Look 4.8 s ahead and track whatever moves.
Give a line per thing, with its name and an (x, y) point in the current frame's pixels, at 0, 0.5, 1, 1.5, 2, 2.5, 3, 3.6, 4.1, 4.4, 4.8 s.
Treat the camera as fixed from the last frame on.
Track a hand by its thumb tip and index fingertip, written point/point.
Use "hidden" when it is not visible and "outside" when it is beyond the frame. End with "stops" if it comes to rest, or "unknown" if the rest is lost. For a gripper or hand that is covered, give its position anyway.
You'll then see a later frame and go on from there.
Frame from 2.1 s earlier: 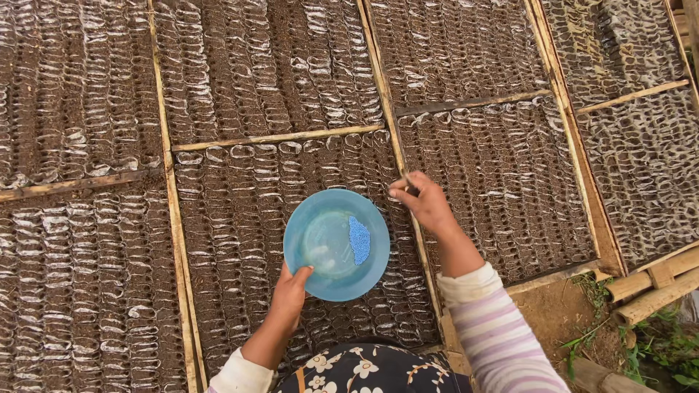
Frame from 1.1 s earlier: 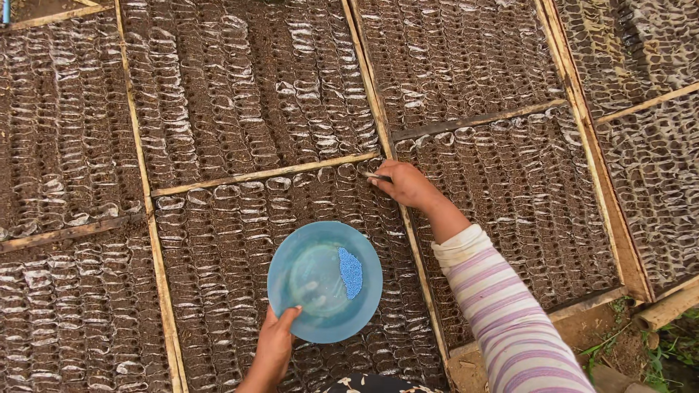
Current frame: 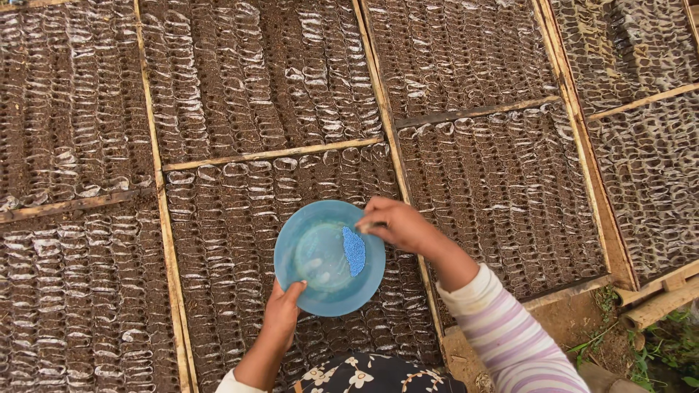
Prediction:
small thin planting stick: (369, 227) (356, 263) (405, 196) (389, 169) (385, 177) (409, 172) (390, 184) (381, 208) (351, 257) (356, 256) (393, 188)
right hand: (365, 236)/(356, 230) (364, 261)/(360, 249) (393, 203)/(391, 201) (383, 176)/(378, 170) (380, 182)/(375, 177) (392, 189)/(392, 177) (385, 192)/(381, 184) (371, 217)/(367, 212) (360, 252)/(353, 244) (357, 259)/(353, 251) (383, 193)/(385, 187)

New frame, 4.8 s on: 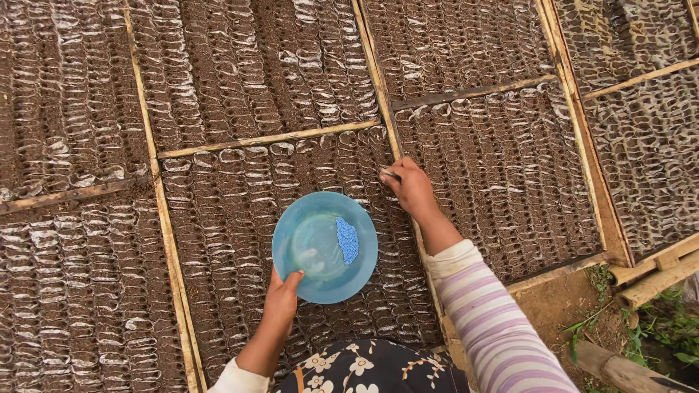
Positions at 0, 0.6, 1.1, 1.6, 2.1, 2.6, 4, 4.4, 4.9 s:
small thin planting stick: (391, 174) (421, 166) (387, 189) (398, 182) (410, 174) (423, 165) (364, 257) (361, 265) (403, 211)
left hand: (300, 272)/(289, 252) (296, 273)/(285, 254) (292, 275)/(282, 255) (291, 273)/(281, 255) (292, 274)/(282, 256) (292, 275)/(282, 254) (306, 281)/(300, 266) (303, 281)/(295, 261) (299, 270)/(288, 252)
right hand: (382, 179)/(383, 174) (419, 152)/(405, 161) (388, 188)/(383, 176) (392, 191)/(380, 172) (389, 191)/(380, 175) (409, 161)/(409, 178) (362, 246)/(356, 238) (355, 251)/(359, 245) (390, 208)/(389, 202)

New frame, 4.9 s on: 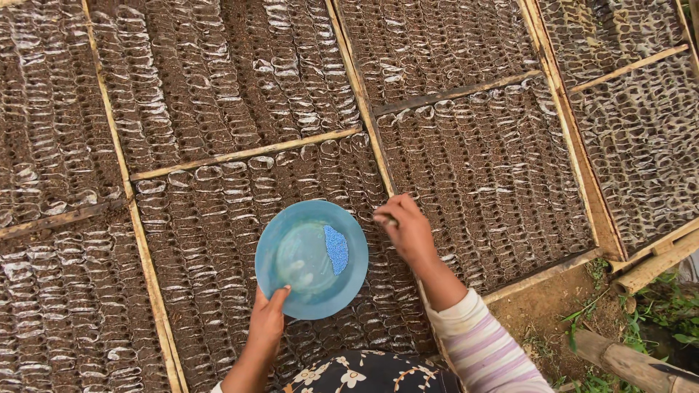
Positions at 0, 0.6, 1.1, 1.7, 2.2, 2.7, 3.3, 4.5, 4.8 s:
blue plastic bowl of blue seeds: (311, 260) (295, 249) (295, 252) (295, 256) (294, 257) (299, 260) (309, 277) stops
small thin planting stick: (390, 222) (376, 198) (378, 196) (380, 196) (384, 201) (380, 220) (339, 285) (391, 218) (391, 223)
left hand: (286, 288)/(275, 268) (272, 280)/(259, 263) (272, 285)/(260, 267) (272, 289)/(260, 270) (271, 290)/(256, 269) (275, 293)/(263, 270) (283, 306)/(272, 283) stops
right hand: (376, 219)/(374, 213) (373, 197)/(366, 190) (375, 199)/(367, 192) (371, 203)/(368, 195) (376, 208)/(371, 202) (361, 227)/(358, 220) (335, 269)/(335, 264) (376, 223)/(377, 216) (377, 226)/(376, 219)

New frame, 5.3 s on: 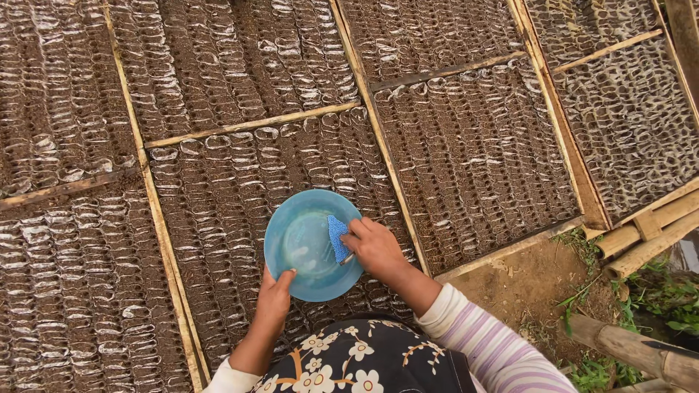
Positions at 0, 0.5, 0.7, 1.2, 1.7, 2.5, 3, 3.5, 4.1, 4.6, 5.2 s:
small thin planting stick: (347, 259) (350, 261) (349, 264) (393, 215) (389, 188) (390, 201) (346, 264) (395, 212) (388, 217) (351, 268) (352, 271)
right hand: (348, 243)/(344, 234) (351, 247)/(346, 235) (340, 249)/(346, 242) (372, 213)/(374, 208) (375, 188)/(379, 193) (375, 205)/(372, 199) (352, 250)/(343, 239) (380, 211)/(379, 208) (371, 217)/(369, 215) (350, 253)/(350, 246) (345, 257)/(350, 249)

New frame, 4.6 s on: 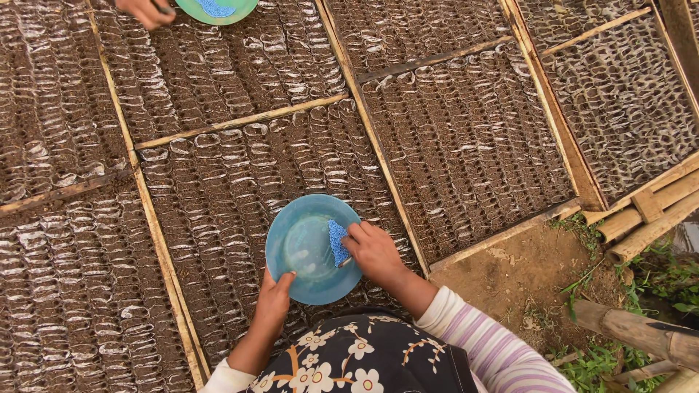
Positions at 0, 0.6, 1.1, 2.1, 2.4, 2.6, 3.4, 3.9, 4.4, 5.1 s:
small thin planting stick: (346, 261) (347, 263) (386, 197) (344, 264) (344, 272) (358, 252) (387, 203) (373, 224) (340, 275) (393, 224)
right hand: (344, 246)/(344, 239) (339, 249)/(344, 241) (372, 202)/(375, 201) (349, 248)/(342, 241) (337, 258)/(339, 252) (346, 247)/(350, 241) (373, 209)/(384, 212) (360, 232)/(357, 224) (329, 262)/(342, 258) (382, 226)/(383, 220)

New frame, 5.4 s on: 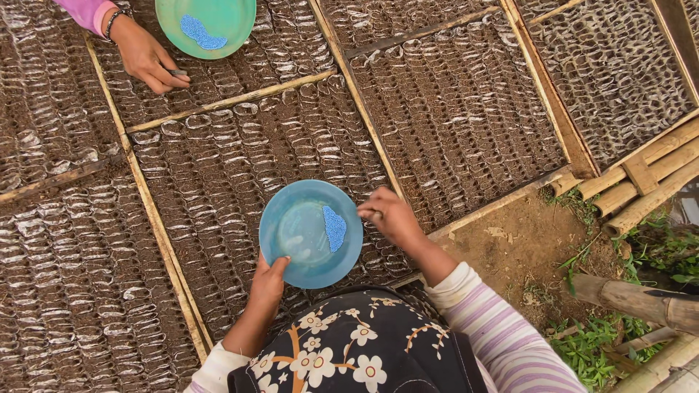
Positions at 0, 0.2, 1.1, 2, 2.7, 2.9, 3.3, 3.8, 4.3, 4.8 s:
small thin planting stick: (377, 215) (344, 248) (396, 193) (394, 201) (351, 247) (394, 208) (390, 207) (391, 212) (343, 253) (398, 216)
right hand: (361, 213)/(359, 211) (338, 238)/(340, 228) (376, 199)/(379, 197) (385, 207)/(384, 206) (343, 239)/(348, 238) (383, 213)/(385, 213) (380, 216)/(387, 218) (384, 218)/(391, 222) (342, 241)/(347, 238) (384, 222)/(384, 220)

